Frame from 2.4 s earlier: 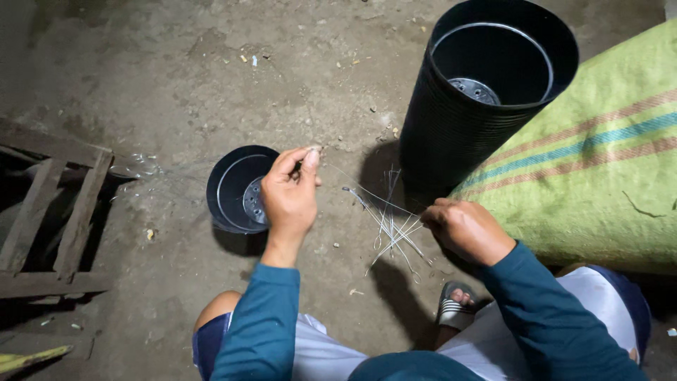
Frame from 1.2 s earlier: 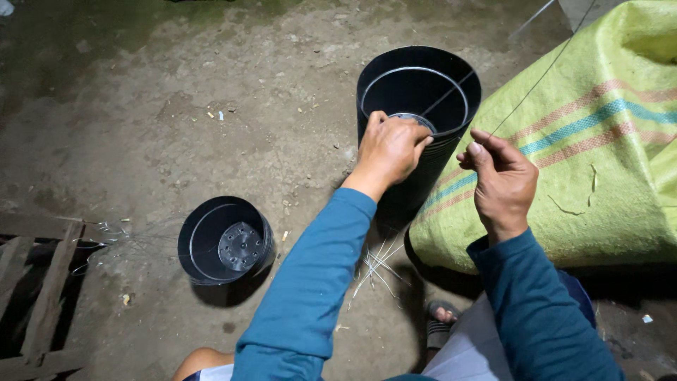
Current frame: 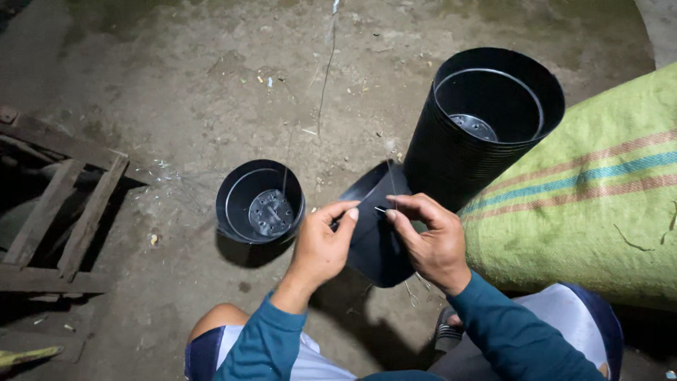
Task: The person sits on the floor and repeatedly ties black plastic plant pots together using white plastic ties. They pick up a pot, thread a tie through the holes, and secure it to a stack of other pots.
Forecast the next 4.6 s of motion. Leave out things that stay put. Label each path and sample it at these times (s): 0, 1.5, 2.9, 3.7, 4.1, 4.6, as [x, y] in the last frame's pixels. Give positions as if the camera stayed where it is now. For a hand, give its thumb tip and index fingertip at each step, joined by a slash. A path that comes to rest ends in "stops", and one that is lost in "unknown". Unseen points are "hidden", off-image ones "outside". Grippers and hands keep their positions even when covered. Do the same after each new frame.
black plastic plant pot: [379, 228] [373, 262] [374, 255] [364, 243] [370, 281] [363, 267]
thin white wire hanger tie: [326, 85] [342, 154] [347, 161] [372, 169] [376, 186] [371, 164]
left hand: [354, 212]/[358, 205] [379, 232]/[380, 226] [382, 236]/[381, 237] [388, 239]/[384, 237] [385, 239]/[382, 238] [379, 232]/[376, 230]
right hand: [391, 213]/[391, 200] [381, 242]/[383, 225] [391, 256]/[392, 242] [383, 243]/[396, 239] [391, 268]/[391, 258] [380, 263]/[385, 256]

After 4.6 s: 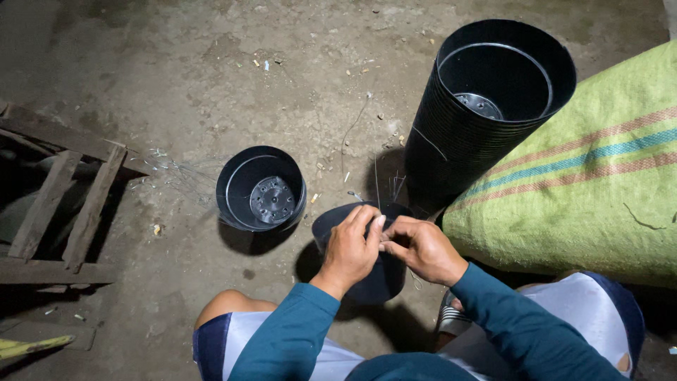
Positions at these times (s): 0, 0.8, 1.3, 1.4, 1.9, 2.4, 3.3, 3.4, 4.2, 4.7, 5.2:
black plastic plant pot: [365, 252] [364, 272] [363, 277] [364, 278] [363, 280] [358, 287] [349, 281] [349, 280] [407, 234] [376, 242] [383, 255]
thin white wire hanger tie: [372, 148] [305, 90] [306, 86] [312, 80] [314, 78] [313, 71] [326, 32] [328, 29] [409, 119] [395, 151] [361, 157]
left hand: [381, 217]/[378, 215] [306, 180]/[310, 185] [300, 178]/[305, 185] [304, 178]/[309, 186] [299, 178]/[306, 184] [289, 178]/[301, 186] [276, 201]/[285, 205] [275, 198]/[282, 203] [360, 212]/[362, 195] [380, 221]/[380, 213] [375, 217]/[377, 210]
right hand: [382, 248]/[387, 241] [429, 182]/[427, 173] [426, 175]/[440, 146] [428, 169]/[428, 161] [422, 175]/[437, 177] [447, 170]/[464, 141] [440, 199]/[442, 186] [443, 196]/[440, 187] [441, 182]/[434, 188] [427, 179]/[429, 171] [401, 210]/[393, 214]

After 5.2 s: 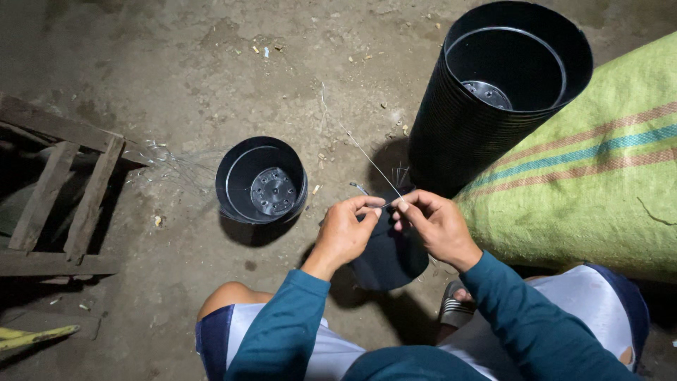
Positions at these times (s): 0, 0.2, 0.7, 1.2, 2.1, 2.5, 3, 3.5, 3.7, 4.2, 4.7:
black plastic plant pot: [385, 250] [384, 253] [381, 254] [376, 250] [375, 234] [374, 220] [379, 242] [369, 211] [365, 213] [367, 230] [366, 226]
thin white wire hanger tie: [362, 150] [361, 155] [357, 161] [359, 149] [358, 137] [347, 150] [355, 146] [346, 140] [347, 140] [352, 145] [353, 149]
left hand: [376, 212]/[379, 204] [377, 211]/[381, 203] [376, 214]/[379, 193] [388, 211]/[385, 201] [386, 217]/[387, 213] [382, 228]/[384, 226] [387, 222]/[377, 208] [381, 209]/[382, 211] stops
right hand: [403, 204]/[395, 208] [401, 207]/[392, 211] [398, 212]/[386, 212] [387, 218]/[390, 219] [391, 227]/[397, 220] [386, 231]/[393, 222] [393, 231]/[387, 212] [391, 228]/[391, 220] [391, 223]/[393, 226] [384, 221]/[393, 218] [390, 238]/[390, 233]

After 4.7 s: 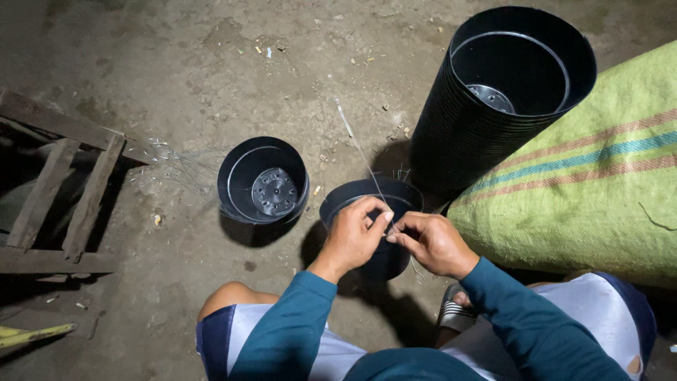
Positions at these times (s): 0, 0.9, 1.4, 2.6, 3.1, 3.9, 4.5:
black plastic plant pot: [373, 224] [354, 215] [332, 234] [251, 162] [267, 171] [264, 177] [264, 177]
thin white wire hanger tie: [358, 148] [319, 192] [309, 209] [171, 165] [172, 160] hidden hidden
left hand: [389, 211]/[386, 210] [294, 156]/[302, 152] [303, 187]/[319, 189] [144, 163]/[116, 152] [169, 166]/[145, 142] [167, 161]/[143, 139] [211, 151]/[167, 125]
right hand: [393, 237]/[393, 233] [378, 256]/[380, 249] [388, 272]/[370, 236] [292, 190]/[300, 183] [299, 201]/[298, 194] [368, 191]/[372, 184] [389, 252]/[391, 243]

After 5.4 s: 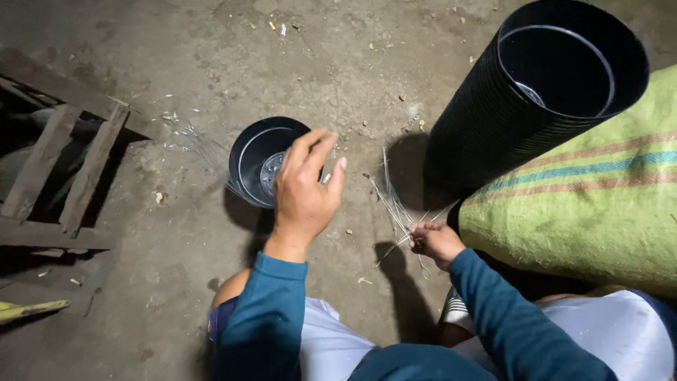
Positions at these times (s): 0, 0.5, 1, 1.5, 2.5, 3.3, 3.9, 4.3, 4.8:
thin white wire hanger tie: [404, 228] [416, 240] [432, 243] [434, 230] [444, 235] [433, 239] [427, 233] [425, 230] [422, 239]
left hand: [342, 162]/[333, 133] [382, 204]/[381, 181] [444, 239]/[445, 233] [435, 221]/[439, 218] [435, 218]/[435, 222] [426, 211]/[436, 214] [426, 212]/[432, 213] [427, 206]/[430, 193] [426, 207]/[434, 201]
right hand: [414, 229]/[414, 232] [480, 242]/[474, 243] [491, 202]/[476, 178] [449, 202]/[440, 207] [452, 199]/[449, 212] [446, 210]/[443, 207] [445, 211]/[442, 209] [438, 217]/[436, 217] [443, 221]/[441, 226]

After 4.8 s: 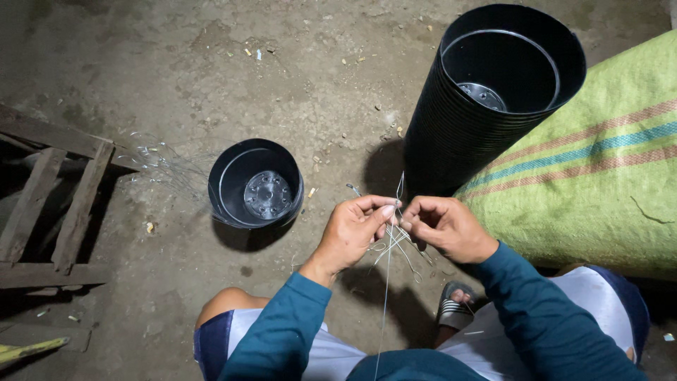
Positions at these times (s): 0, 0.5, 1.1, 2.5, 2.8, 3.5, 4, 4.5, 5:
black plastic plant pot: [511, 62] [511, 62] [511, 62] [511, 62] [498, 67] [484, 5] [389, 221] [398, 251] [401, 260]
thin white wire hanger tie: [390, 241] [385, 242] [372, 211] outside [652, 104] outside [453, 63] [428, 103] [424, 97]
left hand: [390, 210]/[399, 205] [389, 208]/[399, 206] [337, 170]/[344, 160] [506, 129]/[513, 96] [502, 120]/[489, 123] [496, 34]/[487, 31] [370, 174]/[365, 178] [381, 238]/[384, 231] [377, 237]/[382, 231]
right hand: [407, 223]/[407, 227] [409, 223]/[406, 226] [402, 225]/[399, 214] [557, 137]/[553, 134] [555, 137]/[553, 132] [548, 138]/[552, 139] [433, 184]/[432, 178] [414, 186]/[412, 182] [412, 184]/[412, 181]

